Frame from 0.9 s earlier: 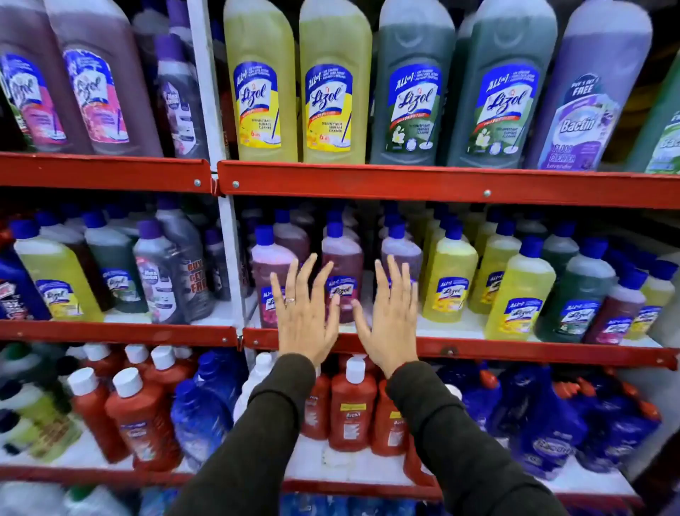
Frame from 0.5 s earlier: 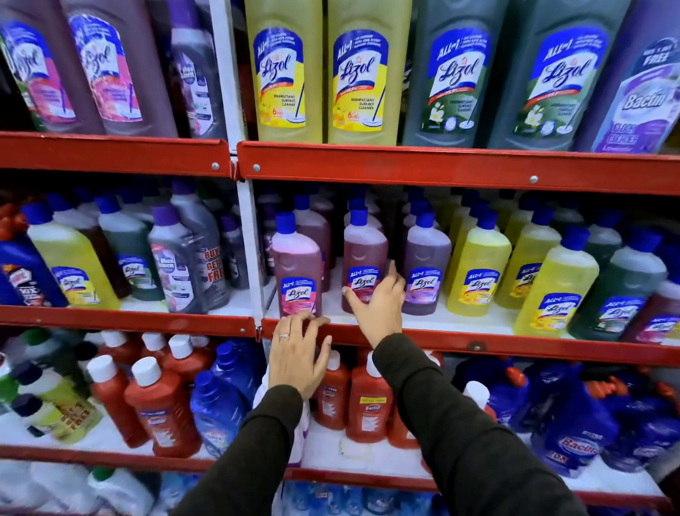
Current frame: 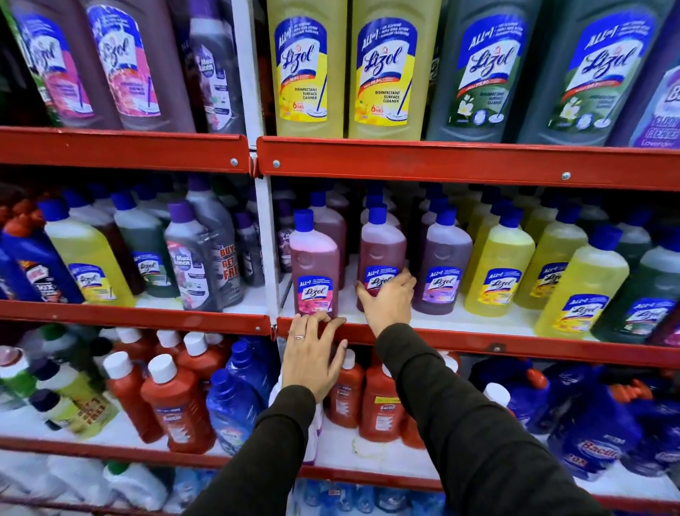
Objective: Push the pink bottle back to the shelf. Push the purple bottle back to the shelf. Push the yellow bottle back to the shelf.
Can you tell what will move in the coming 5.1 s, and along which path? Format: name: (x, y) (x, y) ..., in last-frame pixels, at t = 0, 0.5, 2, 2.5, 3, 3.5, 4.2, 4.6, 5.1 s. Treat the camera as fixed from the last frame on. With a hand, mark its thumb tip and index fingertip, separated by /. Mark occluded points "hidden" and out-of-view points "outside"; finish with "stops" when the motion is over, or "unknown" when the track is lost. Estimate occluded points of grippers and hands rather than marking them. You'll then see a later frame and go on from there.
pink Lizol bottle with blue cap: (381, 259) (337, 258) (346, 273) stops
purple Lizol bottle with blue cap: (443, 264) (443, 264) (391, 258) (428, 288) stops
yellow Lizol bottle with blue cap: (501, 265) (501, 265) (501, 265) (454, 266) (475, 271) (456, 260) (443, 285) (445, 289) (480, 279)
left hand: (342, 340)/(335, 325) (303, 325)/(296, 317) (293, 324)/(282, 312) (300, 344)/(286, 333) (317, 348)/(303, 337) (301, 324)/(292, 320) (442, 305)/(422, 277) (430, 293)/(425, 292) (470, 284)/(451, 270)
right hand: (356, 284)/(401, 273) (316, 285)/(360, 270) (367, 277)/(405, 273) (441, 282)/(467, 273) (447, 288)/(494, 283) (429, 276)/(468, 272) (471, 284)/(465, 279) (475, 296)/(467, 283) (508, 290)/(502, 277)

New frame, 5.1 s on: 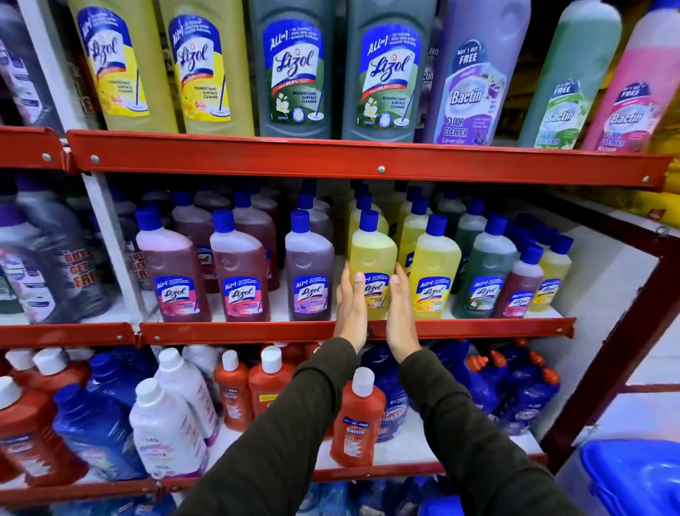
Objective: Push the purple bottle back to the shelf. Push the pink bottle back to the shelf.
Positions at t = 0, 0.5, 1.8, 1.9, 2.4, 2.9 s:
pink Lizol bottle with blue cap: (240, 269) (240, 269) (240, 269) (240, 269) (268, 267) (247, 272)
purple Lizol bottle with blue cap: (309, 269) (351, 270) (334, 260) stops
yellow Lizol bottle with blue cap: (373, 266) (404, 265) stops
left hand: (358, 270)/(348, 258) (337, 281)/(323, 263) (261, 268)/(248, 254) (257, 262)/(256, 256) (246, 273)/(250, 264) (247, 294)/(221, 270)
right hand: (391, 274)/(395, 263) (379, 290)/(382, 271) (312, 277)/(318, 260) (309, 279)/(315, 263) (285, 291)/(293, 273) (269, 298)/(273, 276)

